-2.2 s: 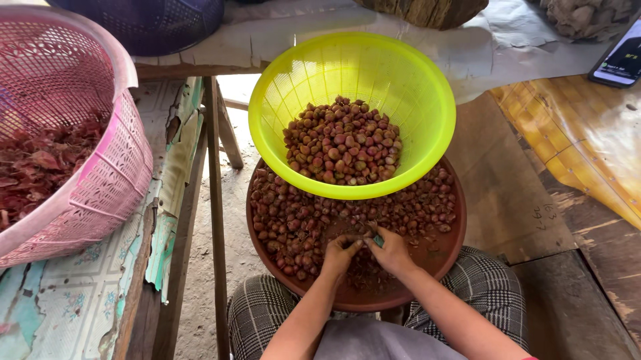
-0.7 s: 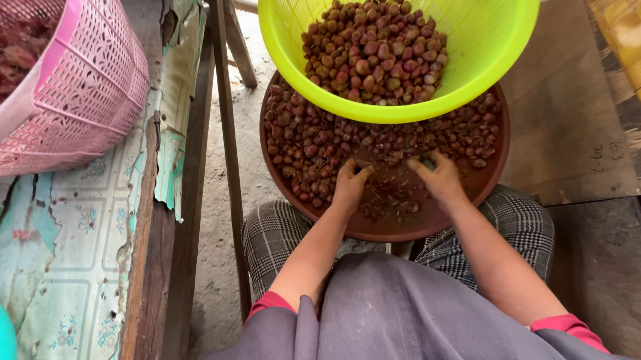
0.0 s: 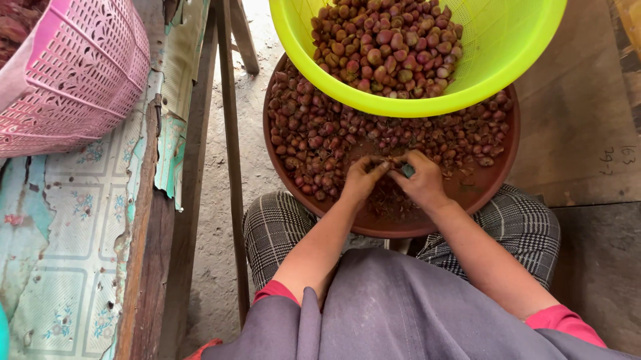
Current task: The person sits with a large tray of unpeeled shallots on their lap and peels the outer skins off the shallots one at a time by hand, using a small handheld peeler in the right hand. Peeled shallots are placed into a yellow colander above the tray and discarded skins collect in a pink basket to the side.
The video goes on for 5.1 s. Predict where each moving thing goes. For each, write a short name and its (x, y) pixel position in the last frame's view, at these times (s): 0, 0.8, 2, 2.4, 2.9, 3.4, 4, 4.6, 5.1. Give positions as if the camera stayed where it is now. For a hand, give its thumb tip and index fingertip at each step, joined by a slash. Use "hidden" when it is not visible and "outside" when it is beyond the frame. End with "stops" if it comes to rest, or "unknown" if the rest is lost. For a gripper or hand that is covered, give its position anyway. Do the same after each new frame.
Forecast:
small knife with teal handle: (406, 169) (409, 171) (408, 177) (405, 179) (420, 170) (418, 174) (410, 179) (416, 175) (432, 173)
left hand: (385, 164)/(386, 162) (386, 170)/(388, 166) (389, 173)/(386, 170) (389, 175)/(387, 171) (394, 172)/(396, 165) (390, 169)/(389, 160) (393, 173)/(380, 168) (399, 176)/(384, 171) (400, 176)/(400, 169)
right hand: (393, 172)/(400, 159) (396, 173)/(397, 158) (399, 180)/(399, 169) (401, 179)/(399, 163) (407, 171)/(408, 162) (414, 175)/(409, 159) (403, 180)/(402, 168) (411, 176)/(407, 172) (415, 177)/(423, 148)

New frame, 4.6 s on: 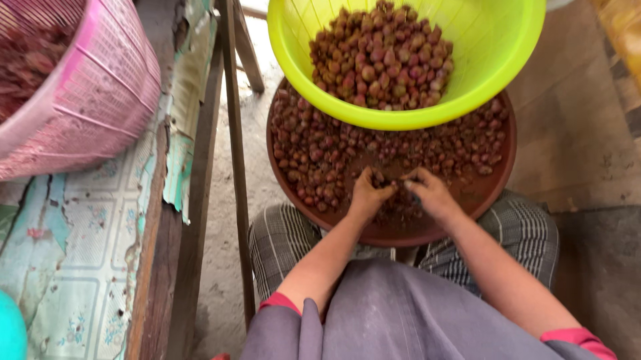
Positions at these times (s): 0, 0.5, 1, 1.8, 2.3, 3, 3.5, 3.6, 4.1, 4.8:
small knife with teal handle: (413, 183) (427, 180) (413, 182) (415, 186) (424, 178) (434, 170) (407, 167) (402, 167) (423, 189) (433, 202)
small red shallot: hidden hidden hidden hidden hidden hidden hidden hidden (402, 189) (417, 193)
left hand: (395, 185)/(381, 180) (397, 184)/(397, 178) (391, 177)/(394, 172) (389, 177)/(390, 167) (398, 185)/(400, 176) (367, 164)/(368, 166) (371, 171)/(373, 159) (371, 173)/(376, 159) (397, 190)/(396, 184) (408, 196)/(404, 192)
right hand: (408, 184)/(404, 181) (410, 184)/(417, 156) (411, 184)/(405, 170) (412, 179)/(403, 170) (409, 181)/(412, 161) (420, 170)/(424, 158) (407, 169)/(407, 160) (402, 172)/(406, 160) (413, 189)/(417, 172) (429, 202)/(422, 187)

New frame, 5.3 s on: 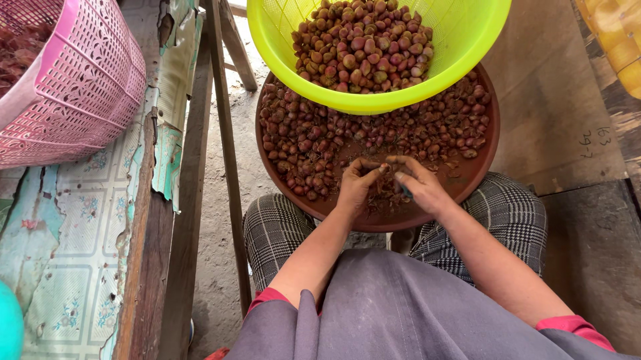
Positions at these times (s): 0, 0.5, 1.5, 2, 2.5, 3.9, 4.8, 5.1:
small knife with teal handle: (403, 178) (408, 174) (402, 185) (403, 184) (448, 16) (434, 148) (431, 151) (438, 148)
handful of peeled shallots: hidden hidden (383, 173) (386, 175) (410, 5) hidden hidden hidden
left hand: (381, 169)/(376, 168) (378, 167)/(376, 164) (373, 160)/(378, 155) (375, 156)/(375, 159) (361, 157)/(361, 148) (379, 145)/(378, 141) (415, 163)/(412, 156) (384, 141)/(380, 136)
right hand: (398, 174)/(391, 161) (405, 164)/(398, 161) (396, 168)/(387, 165) (390, 171)/(386, 165) (419, 13)/(431, 2) (424, 149)/(427, 145) (418, 151)/(420, 141) (424, 151)/(427, 138)

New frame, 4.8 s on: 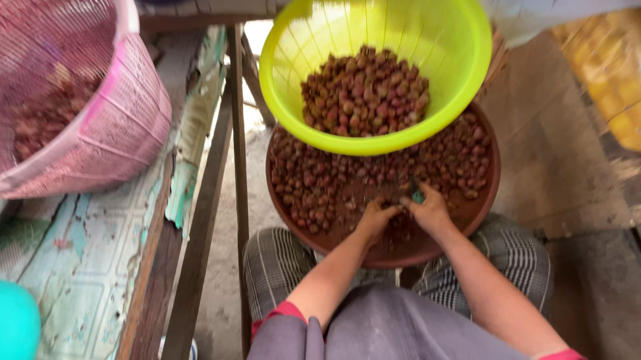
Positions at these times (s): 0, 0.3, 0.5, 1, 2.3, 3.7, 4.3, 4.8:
left hand: (402, 206)/(401, 199) (372, 183)/(370, 179) (369, 181)/(373, 175) (393, 206)/(393, 202) (390, 202)/(389, 200) (390, 203)/(390, 201) (390, 186)/(384, 180) (393, 195)/(391, 194)
right hand: (404, 195)/(407, 185) (411, 195)/(415, 183) (405, 193)/(413, 178) (400, 201)/(401, 196) (395, 208)/(400, 184) (410, 193)/(409, 190) (403, 188)/(407, 180) (403, 193)/(400, 181)

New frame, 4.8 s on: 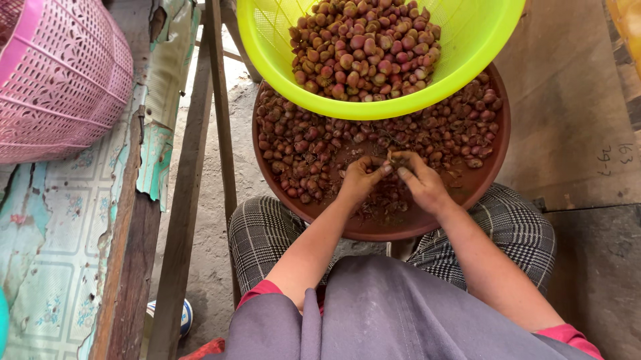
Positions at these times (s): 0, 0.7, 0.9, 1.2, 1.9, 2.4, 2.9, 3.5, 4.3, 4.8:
small knife with teal handle: (404, 167) (406, 168) (418, 165) (417, 163) (422, 164) (426, 160) (413, 169) (430, 158) (442, 174) (456, 158)
handful of peeled shallots: hidden hidden hidden hidden (374, 185) (384, 187) (380, 185) (386, 185) (385, 197) (412, 145)
left hand: (390, 168)/(388, 167) (395, 176)/(391, 170) (388, 170)/(388, 165) (384, 167)/(384, 169) (381, 164)/(382, 168) (389, 169)/(393, 175) (384, 166)/(390, 171) (380, 163)/(394, 166) (374, 177)/(388, 184) (413, 105)/(417, 109)
right hand: (401, 168)/(399, 153) (400, 166)/(399, 161) (402, 167)/(408, 144) (398, 167)/(406, 141) (401, 172)/(408, 142) (403, 165)/(408, 147) (395, 176)/(398, 151) (413, 159)/(413, 151) (425, 169)/(424, 160) (437, 159)/(435, 138)

